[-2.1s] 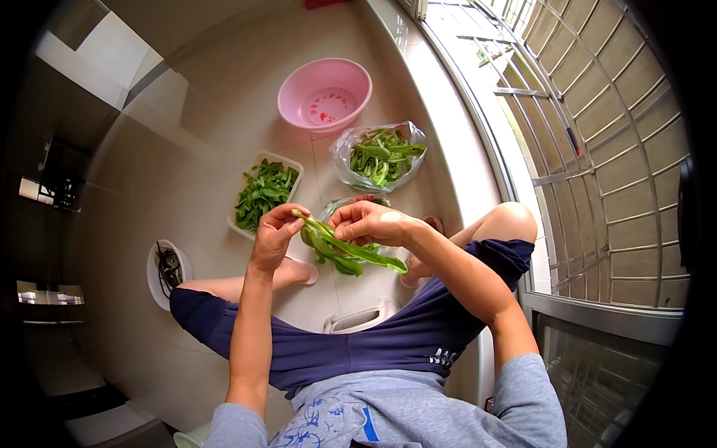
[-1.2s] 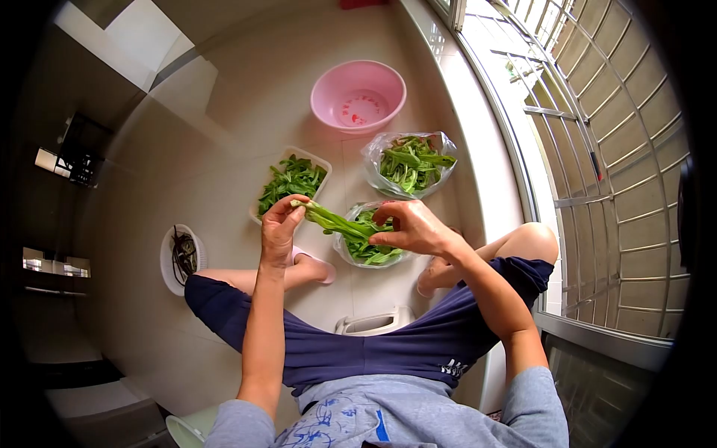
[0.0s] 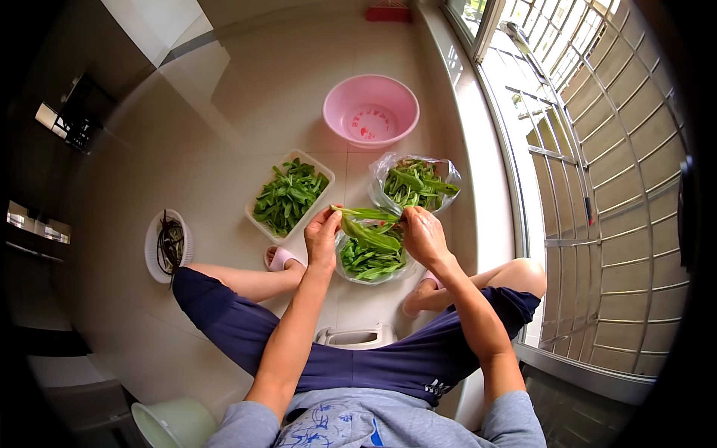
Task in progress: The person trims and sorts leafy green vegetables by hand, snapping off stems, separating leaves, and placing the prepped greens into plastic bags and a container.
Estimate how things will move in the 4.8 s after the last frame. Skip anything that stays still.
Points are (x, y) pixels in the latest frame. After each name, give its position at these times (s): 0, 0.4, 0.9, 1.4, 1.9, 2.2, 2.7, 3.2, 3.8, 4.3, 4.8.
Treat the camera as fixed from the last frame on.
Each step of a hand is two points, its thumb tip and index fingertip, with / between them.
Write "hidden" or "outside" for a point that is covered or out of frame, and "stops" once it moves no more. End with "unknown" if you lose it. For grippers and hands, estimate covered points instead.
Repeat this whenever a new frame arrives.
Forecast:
leafy green vegetable stalk: (367, 224) (359, 221) (366, 237) (373, 242) (350, 261) (352, 268) (357, 278) (354, 275) (314, 253) (347, 273) (374, 245)
left hand: (339, 213)/(341, 207) (330, 213)/(331, 207) (342, 223)/(347, 215) (337, 225)/(340, 219) (320, 229)/(322, 227) (338, 230)/(338, 229) (348, 233)/(344, 232) (338, 228)/(336, 228) (285, 221)/(282, 223) (350, 227)/(356, 229) (390, 242)/(389, 242)
right hand: (403, 223)/(408, 221) (440, 185)/(440, 180) (373, 229)/(370, 224) (387, 211)/(388, 214) (386, 226)/(379, 225) (349, 254)/(357, 248) (358, 244)/(358, 250) (364, 233)/(361, 237) (422, 183)/(416, 183) (422, 182)/(416, 181) (424, 188)/(420, 188)

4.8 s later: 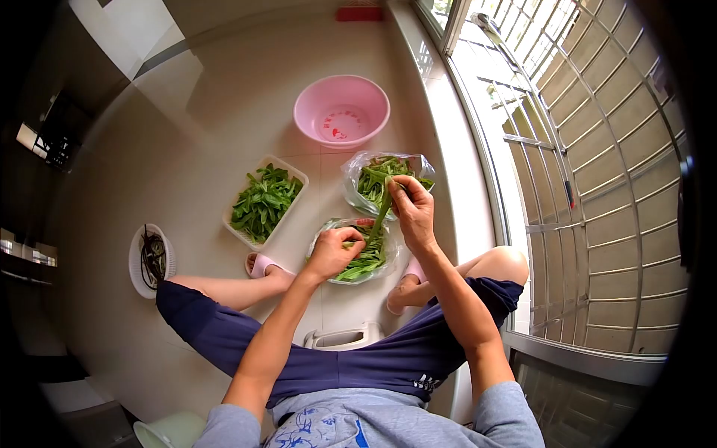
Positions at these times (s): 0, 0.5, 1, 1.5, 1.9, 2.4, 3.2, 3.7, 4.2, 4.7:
leafy green vegetable stalk: (347, 245) (371, 221) (346, 241) (348, 252) (347, 267) (343, 269) (329, 278) (327, 273) (327, 270) (337, 248)
bunch of long green leaves: (382, 212) (452, 182) (389, 249) (384, 264) (388, 269) (388, 269) (390, 268) (383, 258) (389, 274) (395, 270)
left hand: (363, 242)/(362, 242) (369, 167)/(374, 178) (329, 196)/(343, 191) (327, 226)/(333, 215) (325, 229)/(328, 232) (335, 233)/(330, 238) (327, 230)/(334, 237) (317, 225)/(322, 231) (318, 227)/(318, 234) (316, 216)/(314, 228)
right hand: (392, 184)/(389, 185) (485, 155)/(478, 154) (357, 232)/(356, 221) (344, 234)/(345, 238) (341, 246)/(342, 250) (341, 248)/(347, 249) (345, 240)/(342, 251) (349, 223)/(345, 233) (335, 250)/(340, 255) (349, 248)/(349, 249)

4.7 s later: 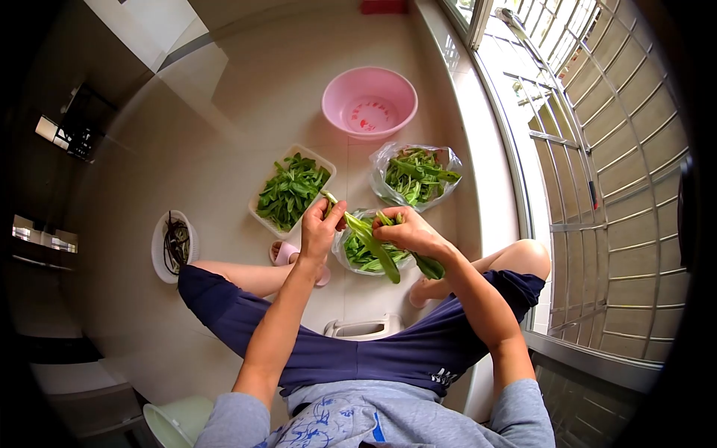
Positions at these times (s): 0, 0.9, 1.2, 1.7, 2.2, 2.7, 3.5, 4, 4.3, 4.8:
leafy green vegetable stalk: (364, 235) (365, 232) (366, 242) (366, 257) (381, 251) (376, 245) (370, 199) hidden hidden hidden
bunch of long green leaves: (421, 259) (430, 211) (410, 249) (414, 254) (409, 266) (409, 265) (417, 242) (472, 199) (411, 222) (307, 187)
left hand: (345, 203)/(342, 215) (330, 204)/(336, 209) (350, 211)/(353, 218) (351, 215)/(354, 223) (353, 220)/(356, 221) (344, 218)/(350, 215) (372, 200)/(377, 197) (391, 171)/(382, 173) (250, 169)/(254, 170) (191, 161)/(197, 158)
right hand: (376, 235)/(376, 236) (392, 181)/(396, 179) (358, 229)/(362, 226) (363, 235)/(362, 234) (366, 227)/(364, 235) (370, 216)/(364, 225) (395, 199)/(393, 205) (483, 159)/(475, 162) (410, 187)/(405, 194) (300, 165)/(300, 167)

